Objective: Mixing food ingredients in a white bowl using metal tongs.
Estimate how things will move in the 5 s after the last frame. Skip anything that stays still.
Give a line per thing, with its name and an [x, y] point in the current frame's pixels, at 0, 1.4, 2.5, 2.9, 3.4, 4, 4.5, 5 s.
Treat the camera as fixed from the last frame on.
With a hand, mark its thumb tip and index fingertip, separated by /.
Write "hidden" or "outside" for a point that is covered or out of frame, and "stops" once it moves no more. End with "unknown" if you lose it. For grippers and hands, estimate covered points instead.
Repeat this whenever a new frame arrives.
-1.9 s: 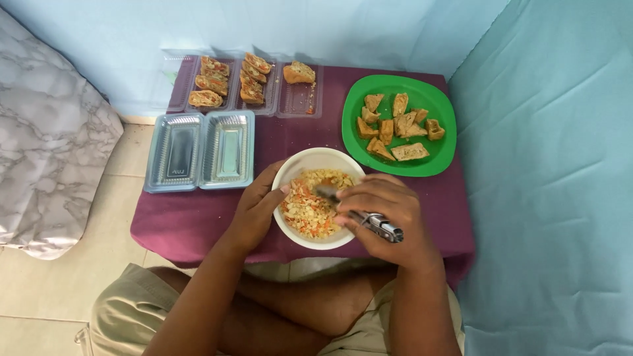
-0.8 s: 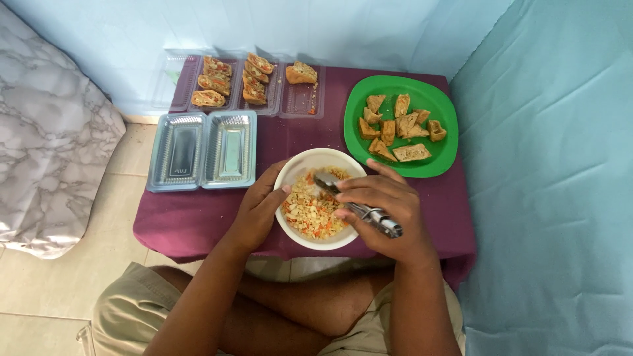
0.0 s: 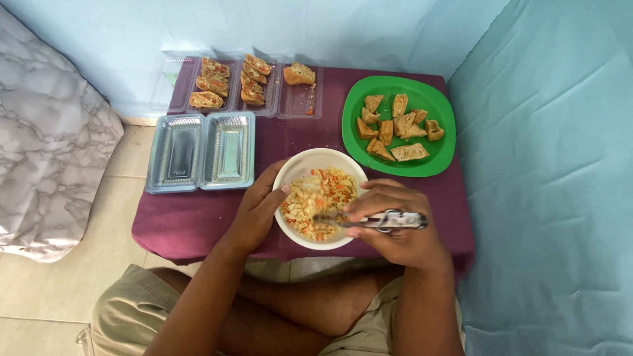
white bowl of chopped vegetable mix: [320, 199] [319, 199] [323, 190] [315, 196] [285, 231] [283, 238] [294, 229] [320, 193]
metal tongs: [371, 220] [355, 216] [366, 200] [357, 213] [325, 265] [358, 256] [378, 241] [389, 203]
left hand: [282, 191]/[297, 164] [283, 187]/[298, 164] [301, 196]/[298, 155] [277, 186]/[285, 154] [235, 219]/[254, 194] [229, 232]/[246, 200] [242, 221]/[261, 191] [279, 164]/[295, 155]
right hand: [348, 231]/[354, 223] [328, 224]/[333, 212] [343, 212]/[357, 198] [333, 223]/[345, 211] [298, 275]/[311, 262] [332, 282]/[348, 254] [351, 265]/[368, 237] [362, 215]/[383, 200]

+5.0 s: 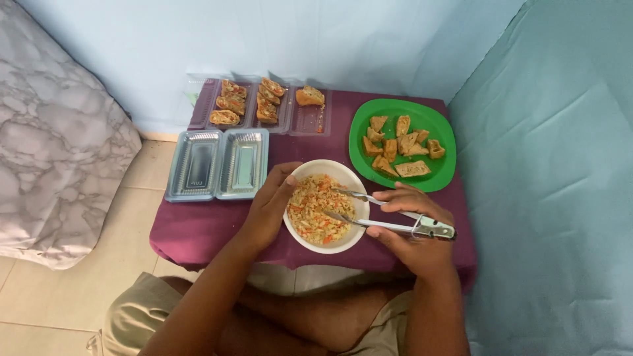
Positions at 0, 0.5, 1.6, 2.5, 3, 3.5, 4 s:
white bowl of chopped vegetable mix: [325, 206] [327, 200] [331, 198] [338, 196] stops
metal tongs: [390, 216] [386, 211] [393, 214] [373, 212] stops
left hand: [288, 177]/[303, 170] [283, 184]/[305, 170] [300, 194]/[300, 174] [318, 205]/[312, 162] [314, 200]/[311, 161] [316, 198]/[312, 162] [309, 194]/[311, 162]
right hand: [364, 226]/[384, 213] [363, 221]/[382, 209] [366, 225]/[386, 211] [349, 218]/[367, 211] [355, 214]/[372, 206] [350, 216]/[365, 209] [348, 212]/[364, 208]

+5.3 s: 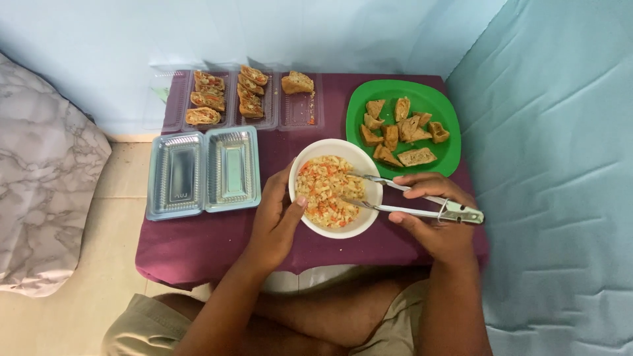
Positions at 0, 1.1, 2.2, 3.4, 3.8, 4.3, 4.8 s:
metal tongs: [410, 201] [406, 211] [393, 214] [381, 209] [395, 212] stops
left hand: [301, 195]/[298, 160] [298, 197]/[298, 170] [294, 196]/[307, 167] [315, 205]/[314, 163] [306, 204]/[308, 165] stops
right hand: [387, 213]/[406, 199] [381, 226]/[399, 209] [374, 233]/[389, 215] [357, 221]/[372, 210] [377, 231]/[392, 214] stops

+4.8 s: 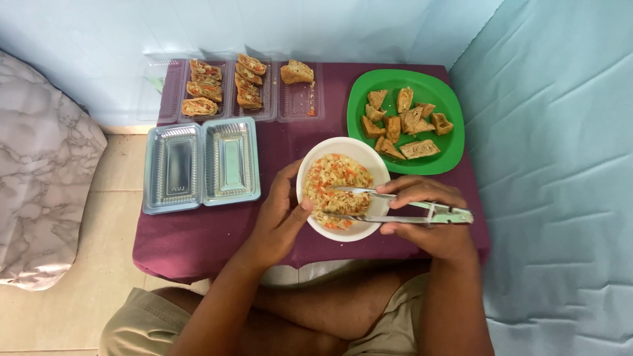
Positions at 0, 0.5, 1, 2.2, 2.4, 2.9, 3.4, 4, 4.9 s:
metal tongs: [398, 208] [402, 209] [407, 211] [396, 208] [398, 206] [399, 205] [394, 207] [392, 209] [376, 221]
left hand: [309, 199]/[309, 162] [314, 204]/[312, 163] [305, 195]/[310, 163] [320, 207]/[318, 164] [302, 194]/[309, 167] [300, 190]/[309, 167] [305, 192]/[313, 161] [294, 189]/[310, 170] [297, 188]/[309, 171]
right hand: [377, 226]/[393, 209] [384, 229]/[400, 210] [384, 231]/[400, 211] [377, 224]/[391, 212] [373, 220]/[390, 205] [377, 221]/[393, 206] [369, 222]/[385, 209] [368, 222]/[384, 211] [351, 229]/[360, 224]

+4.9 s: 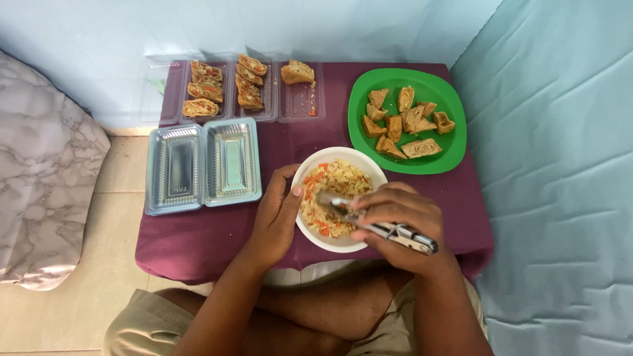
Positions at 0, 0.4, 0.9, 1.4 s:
right hand: [351, 230]/[360, 224] [356, 217]/[366, 211] [344, 225]/[353, 221] [350, 235]/[357, 232]

